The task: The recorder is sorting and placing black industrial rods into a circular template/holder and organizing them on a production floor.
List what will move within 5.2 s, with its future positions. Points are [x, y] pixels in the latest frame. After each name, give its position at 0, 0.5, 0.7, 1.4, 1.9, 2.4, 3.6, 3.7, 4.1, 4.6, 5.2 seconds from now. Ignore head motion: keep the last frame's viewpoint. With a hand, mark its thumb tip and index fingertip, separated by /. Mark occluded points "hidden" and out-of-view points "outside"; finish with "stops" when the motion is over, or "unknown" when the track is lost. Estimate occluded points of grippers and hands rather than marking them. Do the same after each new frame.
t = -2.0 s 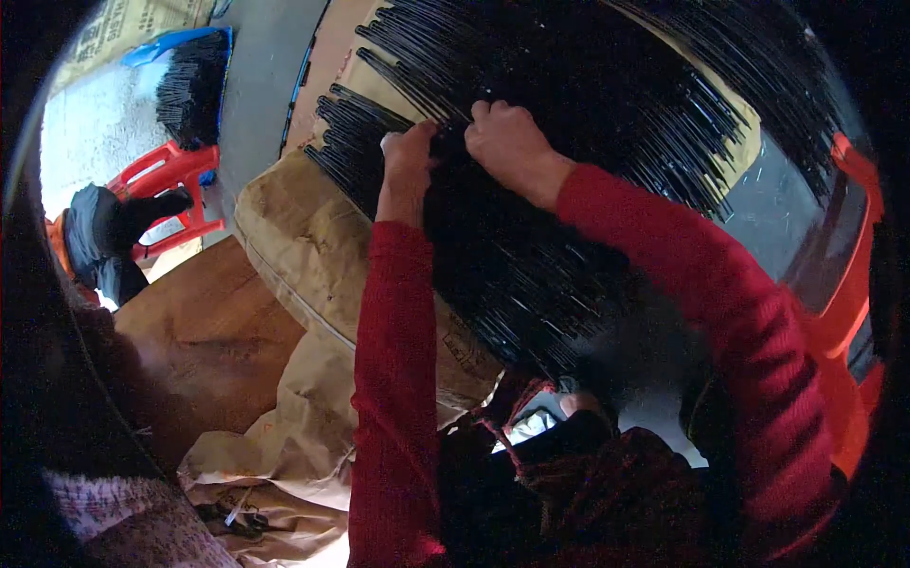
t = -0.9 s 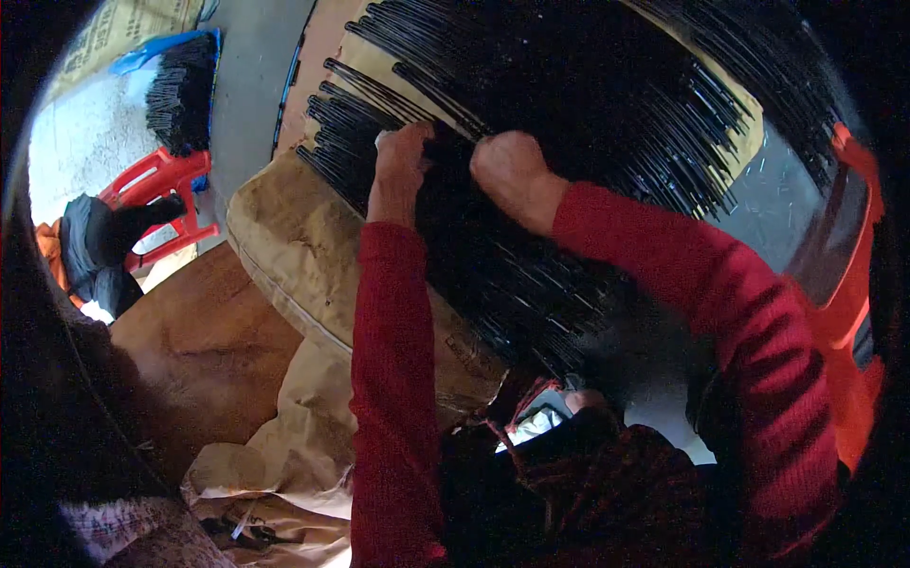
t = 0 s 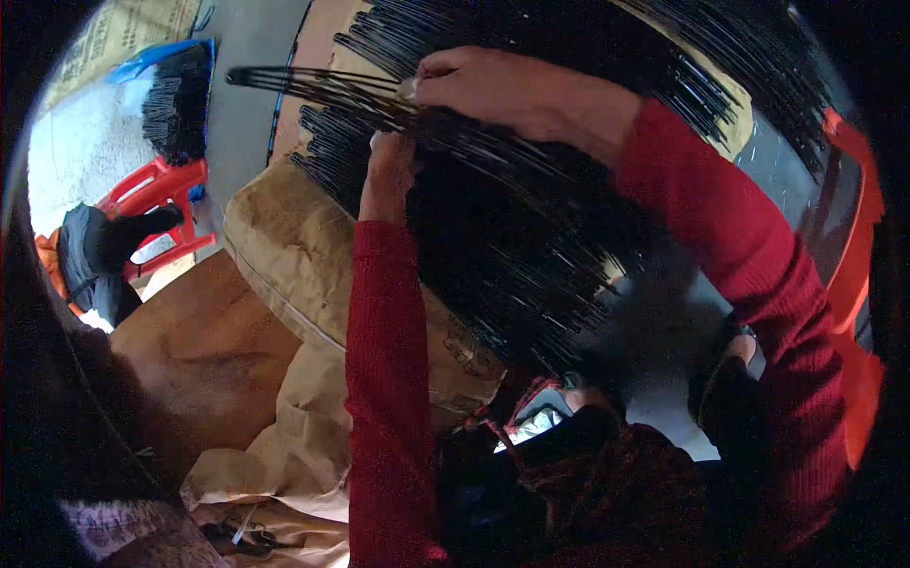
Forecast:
small bunch of black rods: hidden hidden hidden hidden [445, 237] [437, 288] [621, 214] [615, 181] [563, 90] [540, 55] hidden
left hand: [406, 114]/[416, 115] [426, 116]/[437, 123] [392, 111]/[427, 124] [432, 98]/[420, 114] [441, 95]/[420, 122] [455, 106]/[431, 116] [358, 99]/[378, 104] [343, 104]/[377, 116] [356, 125]/[387, 131] [368, 128]/[385, 129] [360, 141]/[347, 141]
right hand: [395, 97]/[396, 104] [440, 100]/[439, 86] [444, 162]/[437, 156] [442, 210]/[442, 185] [440, 247]/[441, 228] [416, 301]/[412, 281] [617, 185]/[608, 210] [610, 141]/[605, 177] [534, 52]/[542, 79] [503, 19]/[515, 4] [443, 193]/[449, 175]

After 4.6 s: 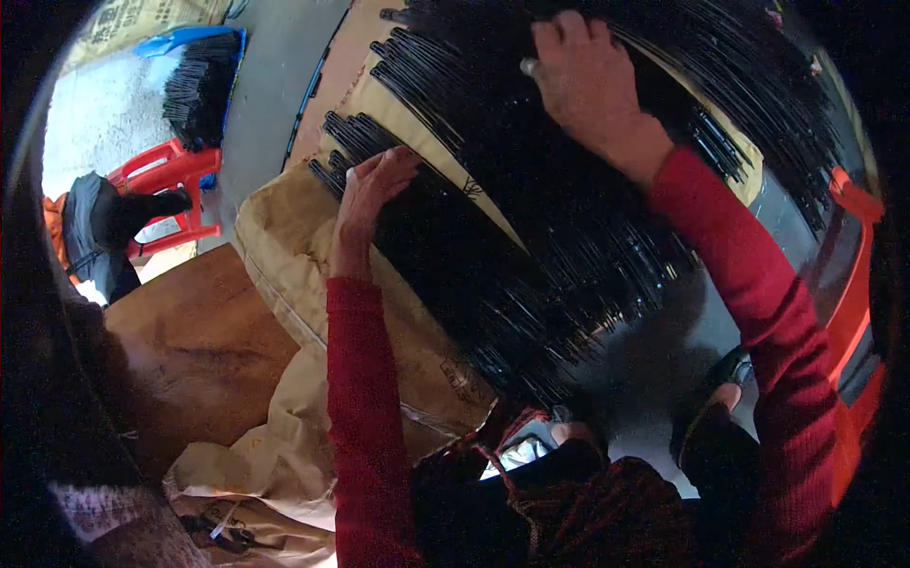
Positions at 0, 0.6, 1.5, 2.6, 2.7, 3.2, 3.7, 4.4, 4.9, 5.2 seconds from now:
small bunch of black rods: hidden [451, 213] [453, 170] hidden hidden hidden hidden hidden hidden hidden
small bunch of black rods: hidden hidden hidden hidden [468, 237] [470, 220] [477, 213] [469, 164] [631, 101] hidden
left hand: [391, 148]/[406, 150] [380, 159]/[366, 155] [434, 187]/[417, 173] [367, 181]/[322, 178] [358, 180]/[321, 185] [381, 164]/[357, 172] [362, 180]/[352, 180] [399, 124]/[421, 92] [404, 168]/[364, 170] [384, 178]/[368, 184]
right hand: [538, 59]/[551, 45] [456, 220]/[463, 204] [465, 169]/[483, 178] [482, 280]/[486, 256] [483, 291]/[488, 260] [466, 242]/[474, 238] [469, 226]/[473, 234] [489, 189]/[493, 182] [602, 94]/[624, 77] [603, 79]/[622, 44]

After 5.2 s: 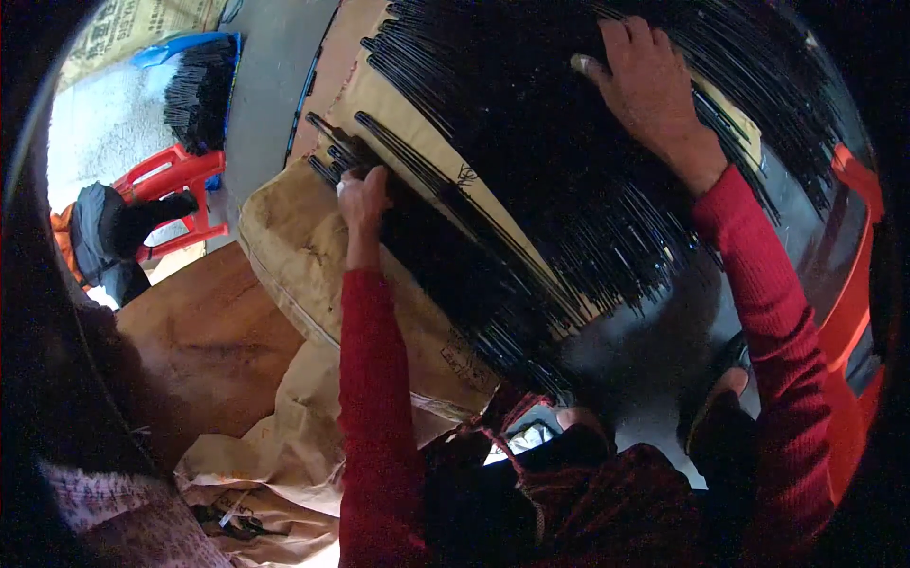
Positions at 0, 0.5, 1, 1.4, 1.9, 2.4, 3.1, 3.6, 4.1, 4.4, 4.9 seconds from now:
small bunch of black rods: [405, 227] [379, 248] [378, 253] [370, 262] [456, 167] [595, 93] hidden hidden hidden hidden hidden
small bunch of black rods: [462, 213] [463, 203] [461, 215] [464, 158] hidden hidden hidden hidden hidden hidden hidden
small bunch of black rods: hidden hidden hidden hidden hidden hidden hidden [457, 240] [481, 217] [460, 237] [480, 217]
left hand: [382, 170]/[367, 176] [313, 193]/[323, 186] [300, 219]/[302, 202] [315, 194]/[323, 180] [409, 125]/[436, 108] [432, 130]/[427, 141] [434, 201]/[424, 220] [421, 201]/[425, 206] [399, 204]/[382, 224] [357, 213]/[365, 223] [386, 142]/[391, 147]
right hand: [588, 60]/[606, 23] [481, 234]/[476, 223] [474, 225]/[479, 209] [462, 153]/[477, 151] [476, 189]/[508, 180] [602, 126]/[612, 52] [527, 139]/[522, 102] [474, 247]/[475, 219] [475, 250]/[488, 237] [467, 265]/[474, 250] [493, 267]/[525, 227]

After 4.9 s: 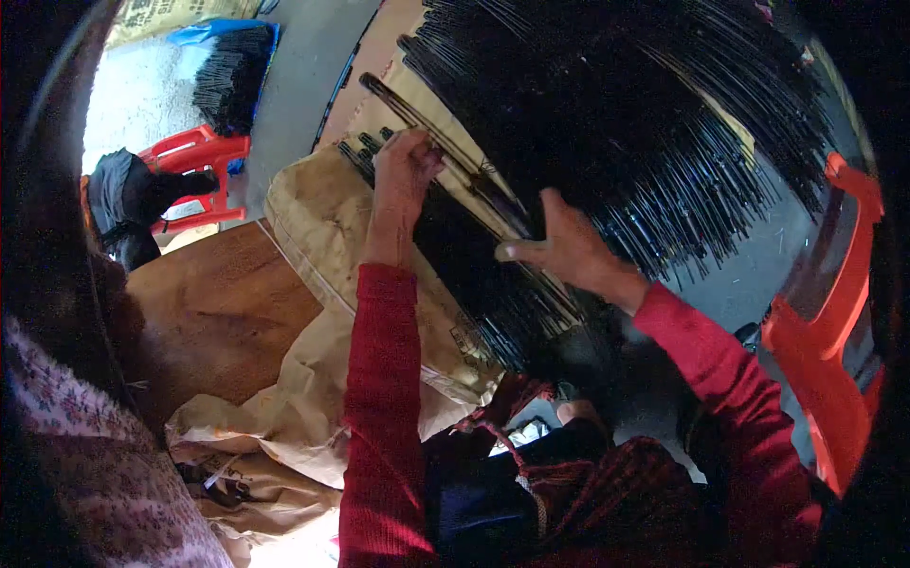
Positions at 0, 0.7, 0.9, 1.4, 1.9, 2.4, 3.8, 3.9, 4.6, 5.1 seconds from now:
small bunch of black rods: [498, 202] [632, 129] hidden hidden hidden hidden hidden hidden hidden hidden
small bunch of black rods: hidden hidden hidden [504, 204] [509, 204] [484, 209] hidden hidden hidden hidden
small bunch of black rods: hidden hidden hidden hidden hidden hidden [433, 258] [433, 258] [426, 251] [467, 218]
left hand: [419, 129]/[422, 134] [409, 193]/[394, 202] [402, 195]/[396, 203] [395, 174]/[401, 184] [385, 212]/[376, 226] [427, 161]/[433, 158] [392, 203]/[389, 214] [391, 205]/[388, 215] [360, 186]/[376, 163] [364, 162]/[393, 120]
right hand: [508, 246]/[538, 215] [622, 139]/[622, 85] [613, 129]/[617, 83] [488, 232]/[492, 216] [495, 219]/[498, 225] [480, 215]/[481, 221] [584, 151]/[586, 104] [583, 152]/[585, 104] [469, 278]/[480, 219] [490, 254]/[494, 244]

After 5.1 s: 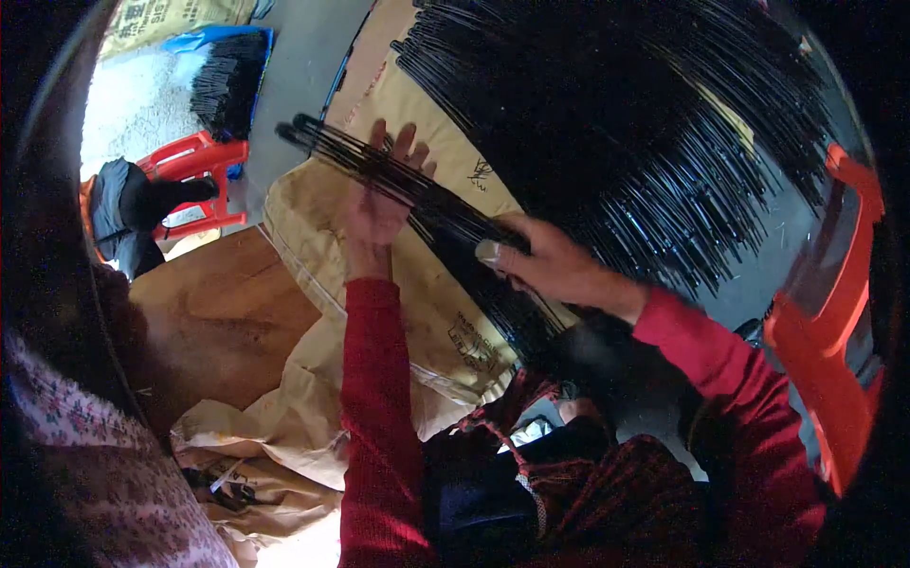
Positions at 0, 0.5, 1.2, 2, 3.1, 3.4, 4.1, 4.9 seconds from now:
small bunch of black rods: [462, 220] [629, 102] hidden hidden hidden hidden hidden hidden
small bunch of black rods: hidden hidden [446, 263] [546, 127] hidden hidden hidden hidden
small bunch of black rods: hidden [466, 242] [466, 242] [466, 242] [468, 194] [499, 156] hidden hidden
large bundle of long black rods: [739, 64] [739, 64] [739, 64] [739, 64] [739, 64] [739, 64] [739, 64] [710, 16]
left hand: [357, 166]/[386, 123] [402, 193]/[379, 202] [398, 206]/[401, 211] [378, 192]/[389, 165] [417, 139]/[428, 125] [441, 128]/[451, 98] [501, 142]/[477, 136] [685, 82]/[676, 69]
right hand: [486, 256]/[491, 245] [609, 98]/[625, 59] [564, 122]/[567, 82] [541, 164]/[559, 122] [479, 246]/[495, 193] [522, 193]/[534, 148] [688, 46]/[675, 23] [697, 16]/outside

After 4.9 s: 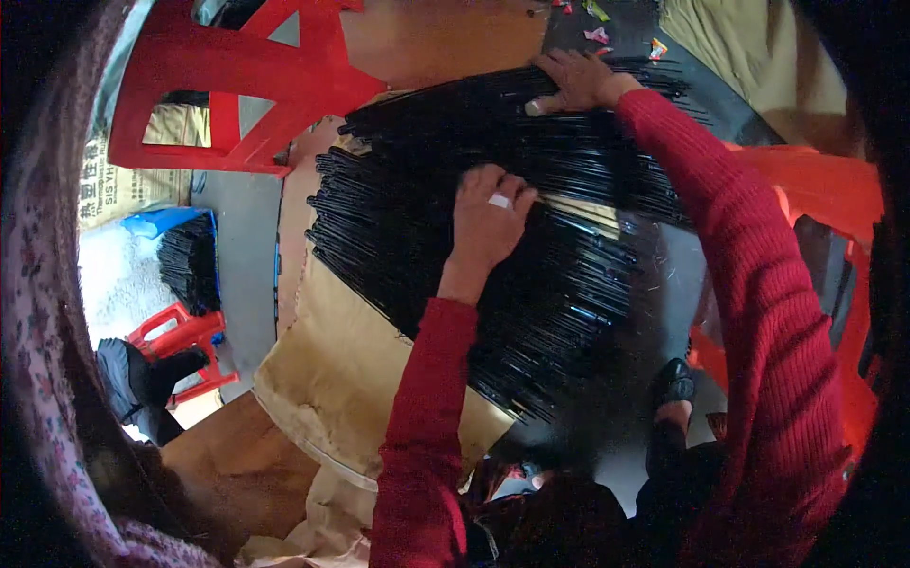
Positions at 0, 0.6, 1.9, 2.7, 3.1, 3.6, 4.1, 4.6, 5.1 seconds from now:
wide pile of black rods: [462, 270] [462, 273] [469, 272] [462, 294] [470, 307] stops
large bundle of long black rods: [526, 131] [501, 148] [513, 135] [507, 140] [512, 157] [493, 172] [495, 191] [491, 196] [478, 208]
left hand: [529, 201]/[520, 190] [493, 199]/[479, 187] [447, 186]/[430, 167] [451, 221]/[446, 214] [456, 212]/[447, 208] [446, 171]/[475, 165] [459, 185]/[471, 177] [461, 191]/[469, 186] [441, 198]/[461, 177]
right hand: [533, 108]/[536, 55] [533, 137]/[541, 93] [575, 152]/[529, 84] [575, 170]/[530, 101] [553, 193]/[511, 117] [532, 218]/[534, 163] [489, 174]/[500, 139] [487, 166]/[515, 138] [504, 222]/[501, 167]

